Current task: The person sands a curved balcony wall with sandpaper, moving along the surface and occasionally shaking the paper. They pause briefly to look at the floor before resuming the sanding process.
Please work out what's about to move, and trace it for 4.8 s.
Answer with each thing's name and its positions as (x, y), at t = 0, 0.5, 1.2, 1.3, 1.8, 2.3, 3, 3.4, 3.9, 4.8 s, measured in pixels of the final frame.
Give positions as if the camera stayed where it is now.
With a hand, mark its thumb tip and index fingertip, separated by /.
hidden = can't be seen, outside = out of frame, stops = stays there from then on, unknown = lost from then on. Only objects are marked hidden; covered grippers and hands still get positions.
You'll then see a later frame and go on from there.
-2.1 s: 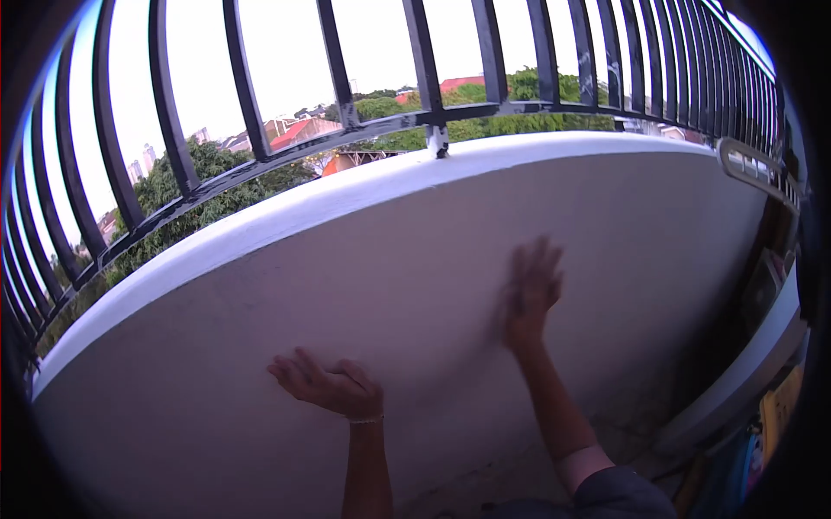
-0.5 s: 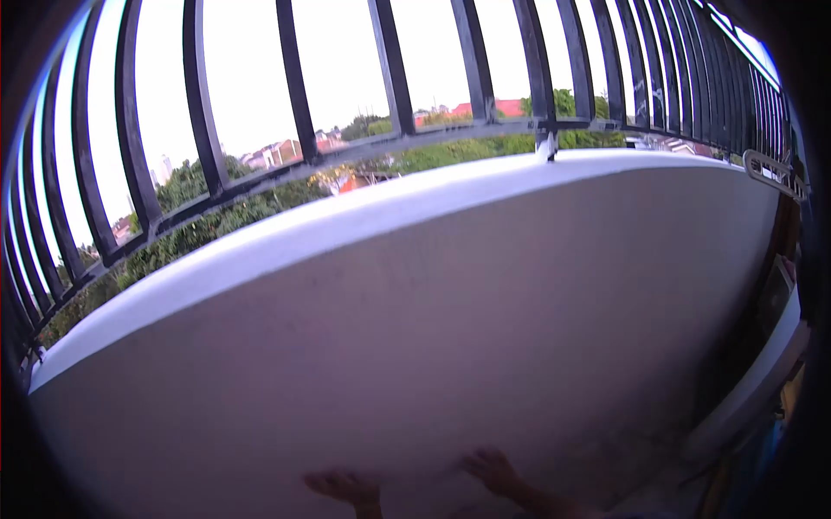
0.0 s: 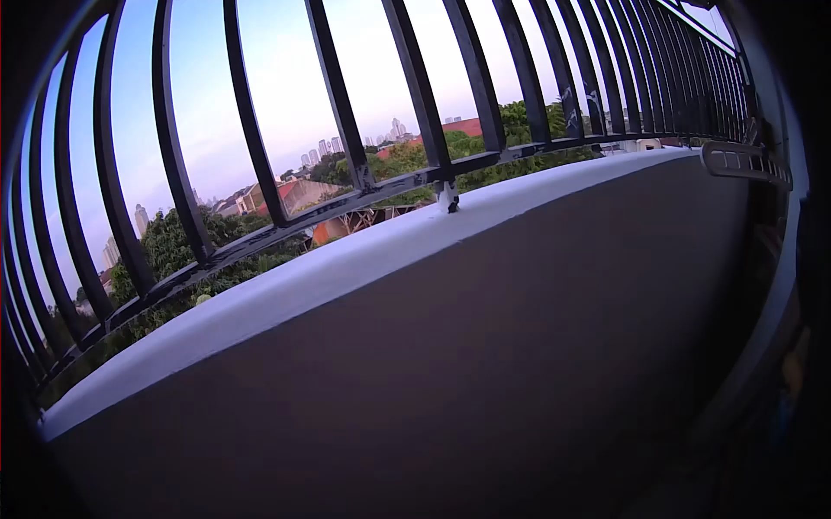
folded sandpaper sheet: (469, 499) (510, 494) (535, 504) (536, 503) outside (361, 421) (438, 347) (285, 451) (348, 434) (252, 439)
left hand: (391, 510)/(371, 496) (479, 491)/(475, 476) (529, 501)/(531, 496) (532, 488)/(542, 479) outside (398, 418)/(368, 403) (460, 357)/(450, 314) (294, 425)/(257, 432) (359, 421)/(317, 411) (257, 414)/(214, 418)
right hand: (554, 499)/(557, 488) (500, 491)/(493, 476) (529, 497)/(522, 485) (548, 473)/(541, 463) (562, 434)/(555, 439) (534, 349)/(547, 318) (523, 357)/(538, 326) (525, 359)/(540, 329) (526, 357)/(538, 330) (537, 284)/(566, 248)

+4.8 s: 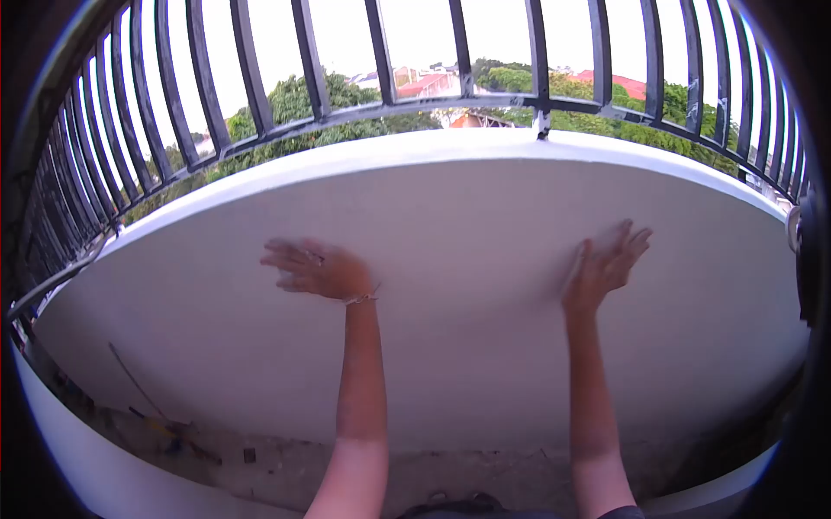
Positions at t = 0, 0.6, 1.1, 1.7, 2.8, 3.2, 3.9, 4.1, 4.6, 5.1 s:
folded sandpaper sheet: (303, 257) (273, 253) (324, 259) (312, 256) (430, 253) (536, 294) (404, 228) (427, 247) (313, 238) (478, 189)
left hand: (316, 240)/(281, 233) (283, 241)/(253, 229) (333, 263)/(302, 240) (330, 251)/(303, 228) (421, 265)/(455, 251) (532, 309)/(563, 297) (436, 246)/(424, 207) (450, 269)/(453, 235) (347, 244)/(316, 213) (519, 205)/(483, 161)
right hand: (586, 237)/(627, 220) (562, 258)/(600, 232) (574, 261)/(606, 233) (576, 263)/(605, 236) (598, 329)/(614, 307) (582, 315)/(607, 287) (619, 365)/(641, 350) (583, 357)/(598, 336) (604, 391)/(608, 372) (591, 394)/(593, 378)

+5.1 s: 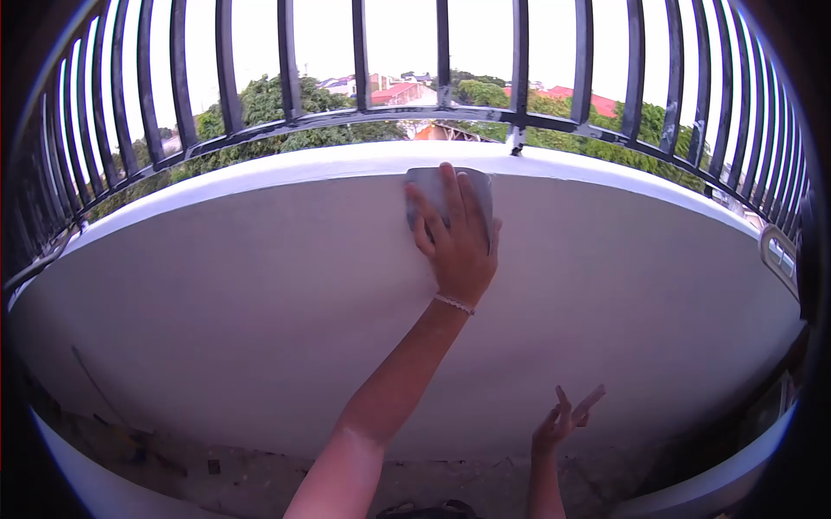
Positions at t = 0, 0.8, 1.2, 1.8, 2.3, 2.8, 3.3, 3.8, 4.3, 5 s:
folded sandpaper sheet: (451, 204) (544, 405) (617, 412) (667, 236) (676, 216) (686, 242) (678, 261) (645, 283) (640, 263) (671, 283)
left hand: (492, 221)/(458, 176) (562, 393)/(557, 375) (556, 367)/(561, 343) (503, 280)/(511, 237) (500, 278)/(508, 239) unknown
right hand: (561, 405)/(562, 389) (535, 427)/(526, 398) (615, 407)/(624, 389) (636, 222)/(669, 208) (646, 212)/(665, 187) (655, 240)/(674, 215) (648, 261)/(668, 237) (624, 290)/(631, 267) (618, 274)/(629, 245) (655, 280)/(671, 259)

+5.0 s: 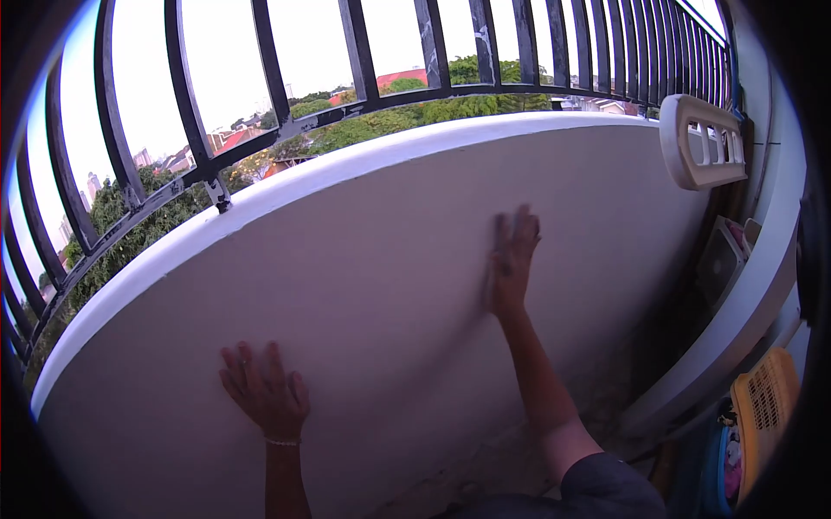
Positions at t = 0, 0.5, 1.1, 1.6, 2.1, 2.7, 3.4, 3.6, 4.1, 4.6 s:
folded sandpaper sheet: (514, 240) (472, 258) (465, 270) (435, 262) (424, 222) (398, 198) (354, 252) (480, 248) (422, 273) (393, 293)
left hand: (289, 371)/(268, 341) (290, 373)/(268, 344) (288, 374)/(269, 347) (289, 374)/(268, 350) (293, 376)/(269, 356) (302, 394)/(267, 373) (293, 418)/(261, 404) (288, 422)/(257, 408) stops
right hand: (490, 248)/(500, 212) (443, 276)/(453, 234) (447, 294)/(437, 264) (415, 296)/(399, 259) (388, 262)/(385, 209) (353, 243)/(345, 189) (354, 285)/(325, 255) (460, 266)/(456, 238) (421, 295)/(394, 282) (400, 307)/(361, 312)

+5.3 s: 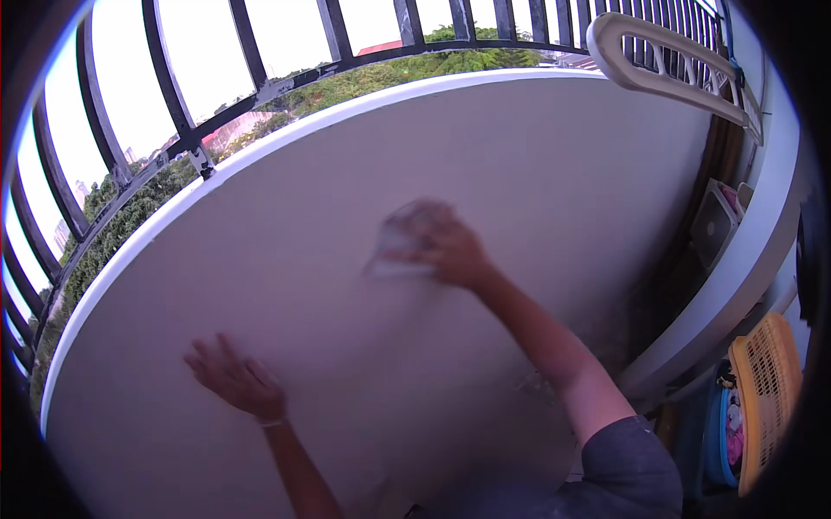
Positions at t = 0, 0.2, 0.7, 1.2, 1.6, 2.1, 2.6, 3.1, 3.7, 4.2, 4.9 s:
folded sandpaper sheet: (409, 241) (487, 121) (462, 131) (393, 255) (341, 162) (447, 116) (542, 185) (461, 238) (515, 177) (489, 156) (492, 183)
left hand: (241, 359)/(214, 333) (190, 306)/(157, 265) (204, 207)/(182, 205) (268, 290)/(230, 251) (289, 327)/(261, 294) (287, 328)/(265, 293) (290, 332)/(267, 300) (289, 338)/(265, 307) (293, 337)/(268, 307) (311, 332)/(262, 308) (362, 242)/(337, 182)
right hand: (424, 247)/(388, 243) (462, 141)/(467, 97) (446, 161)/(434, 120) (402, 271)/(383, 246) (344, 197)/(313, 152) (421, 141)/(435, 102) (525, 188)/(547, 172) (448, 250)/(447, 223) (503, 192)/(517, 159) (482, 181)/(473, 144) (474, 221)/(474, 177)

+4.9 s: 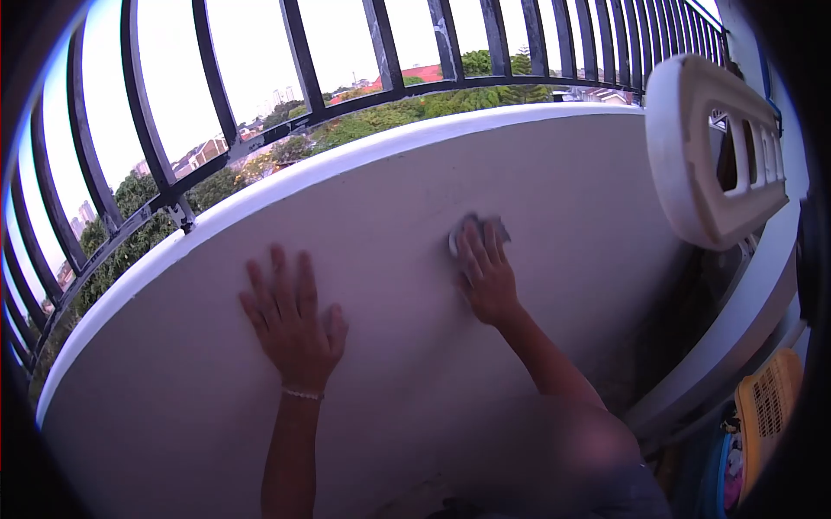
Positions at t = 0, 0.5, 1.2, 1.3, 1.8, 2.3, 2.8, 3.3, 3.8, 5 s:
folded sandpaper sheet: (476, 240) (508, 150) (509, 389) hidden hidden hidden hidden (650, 402) (627, 336) (606, 238)
left hand: (329, 308)/(297, 253) (271, 238)/(249, 208) (282, 266)/(244, 214) (290, 287)/(248, 240) (326, 336)/(300, 296) (490, 262)/(506, 211) unknown
right hand: (457, 280)/(456, 235) (486, 194)/(491, 148) (499, 409)/(496, 382) (527, 439)/(528, 416) outside (657, 466)/(653, 470) (671, 437)/(667, 439) (651, 398)/(646, 401) (628, 330)/(620, 332) (620, 213)/(610, 214)

